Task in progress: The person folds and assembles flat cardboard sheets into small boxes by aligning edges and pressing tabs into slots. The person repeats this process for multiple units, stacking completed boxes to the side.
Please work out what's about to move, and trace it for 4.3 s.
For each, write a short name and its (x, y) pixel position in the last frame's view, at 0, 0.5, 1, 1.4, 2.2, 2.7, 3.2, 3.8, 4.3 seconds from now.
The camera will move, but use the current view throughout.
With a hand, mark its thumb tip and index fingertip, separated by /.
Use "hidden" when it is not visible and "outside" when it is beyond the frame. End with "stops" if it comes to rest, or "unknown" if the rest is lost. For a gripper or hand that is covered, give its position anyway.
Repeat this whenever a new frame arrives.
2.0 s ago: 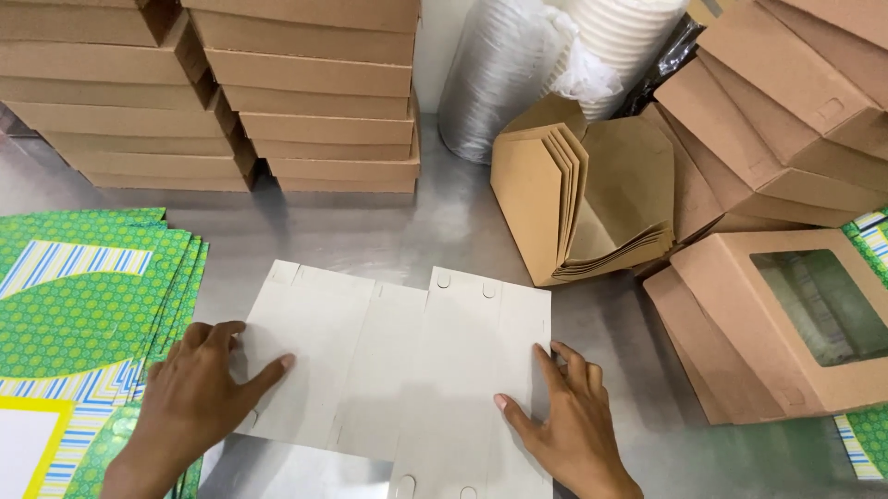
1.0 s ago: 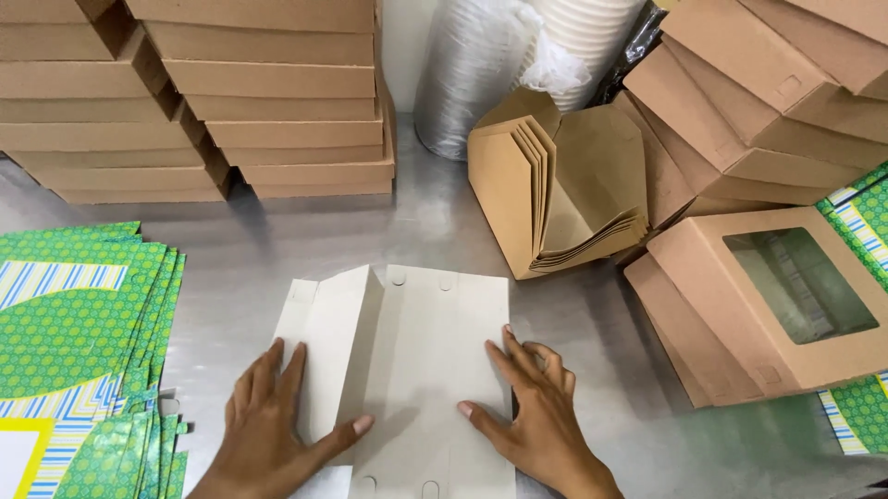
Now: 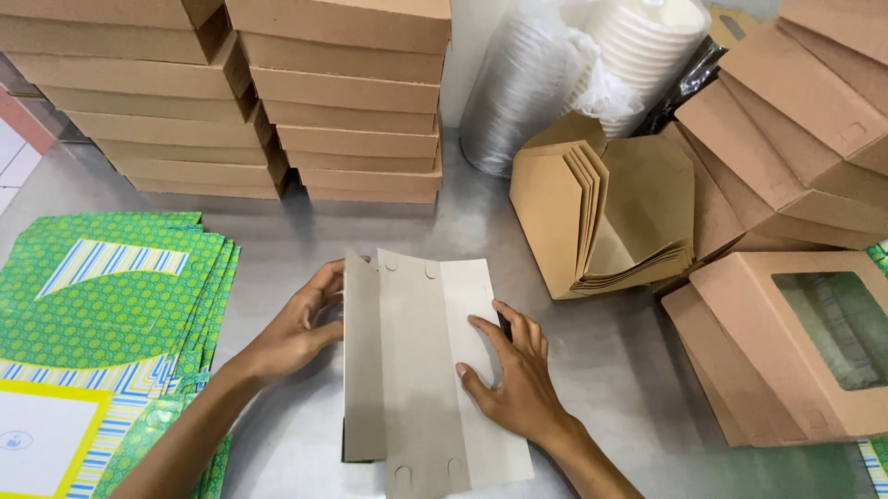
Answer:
green patterned cardboard box sheet with white reverse: (395, 367) (388, 380) (367, 387) (343, 399) (350, 392) (332, 378) (327, 384) (296, 380) (293, 381)
left hand: (361, 327)/(371, 267) (344, 315)/(345, 308) (292, 329)/(291, 320) (251, 343)/(257, 324) (383, 291)/(372, 295) (374, 272)/(369, 273) (437, 408)/(426, 333) (399, 366)/(393, 292) (420, 424)/(416, 335)
right hand: (462, 370)/(469, 321) (461, 366)/(494, 321) (459, 370)/(500, 339) (461, 369)/(488, 345) (461, 372)/(489, 326) (476, 336)/(496, 349) (481, 325)/(483, 345) (422, 382)/(419, 350) (433, 351)/(437, 319)

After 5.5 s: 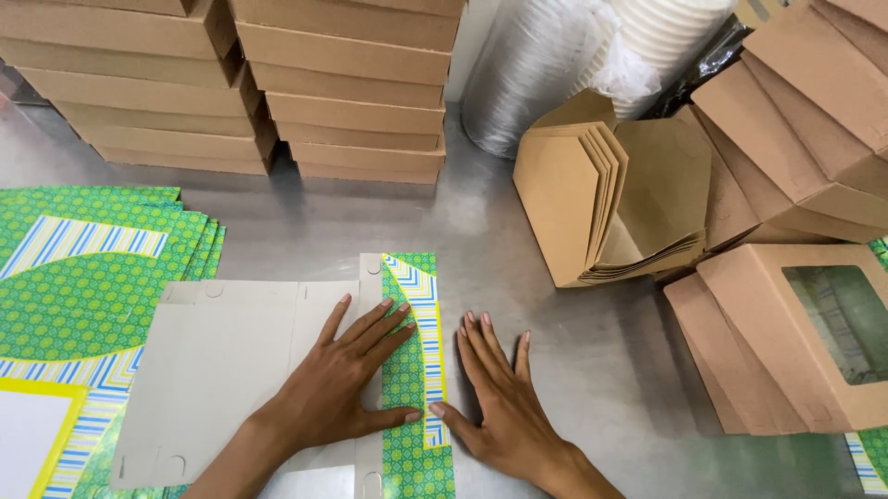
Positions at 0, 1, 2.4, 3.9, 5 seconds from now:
green patterned cardboard box sheet with white reverse: (284, 374) (285, 374) (287, 377) (366, 373) (307, 353)
left hand: (422, 420)/(418, 325) (421, 420)/(417, 324) (422, 414)/(391, 287) outside/(377, 350) (322, 297)/(320, 276)
right hand: (432, 406)/(460, 323) (437, 352)/(459, 289) (425, 355)/(409, 297) (493, 351)/(505, 329) (472, 341)/(461, 332)

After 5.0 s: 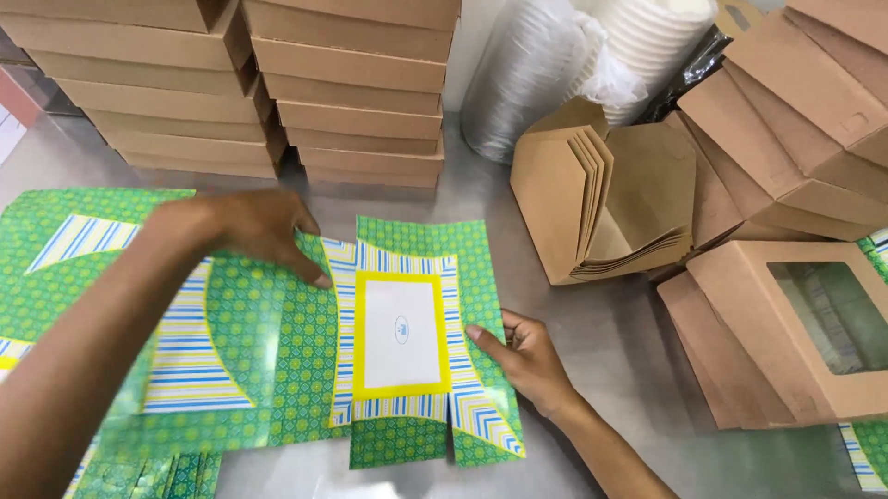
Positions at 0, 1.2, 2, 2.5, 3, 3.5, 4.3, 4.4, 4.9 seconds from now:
green patterned cardboard box sheet with white reverse: (312, 340) (292, 345) stops
left hand: (327, 286)/(326, 269) (406, 368)/(389, 290) (410, 368)/(389, 295) (412, 367)/(384, 287) (414, 368)/(390, 289) stops
right hand: (469, 331)/(460, 324) (426, 399)/(426, 338) (431, 302)/(455, 260) (435, 327)/(460, 277) (435, 370)/(460, 312) (436, 288)/(468, 251) (435, 380)/(462, 316) (435, 389)/(464, 323) (431, 332)/(465, 280)

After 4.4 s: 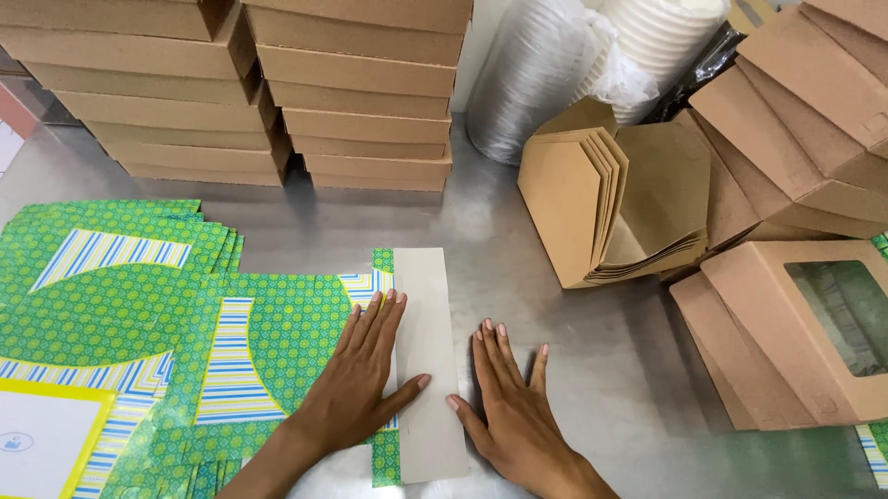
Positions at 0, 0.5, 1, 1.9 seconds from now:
green patterned cardboard box sheet with white reverse: (308, 358) (307, 359) (308, 359) (333, 364)
left hand: (430, 378)/(405, 300) (430, 378)/(405, 300) (427, 378)/(412, 302) (446, 390)/(443, 316)
right hand: (451, 398)/(478, 330) (445, 340)/(477, 286) (446, 301)/(476, 258) (473, 338)/(460, 326)

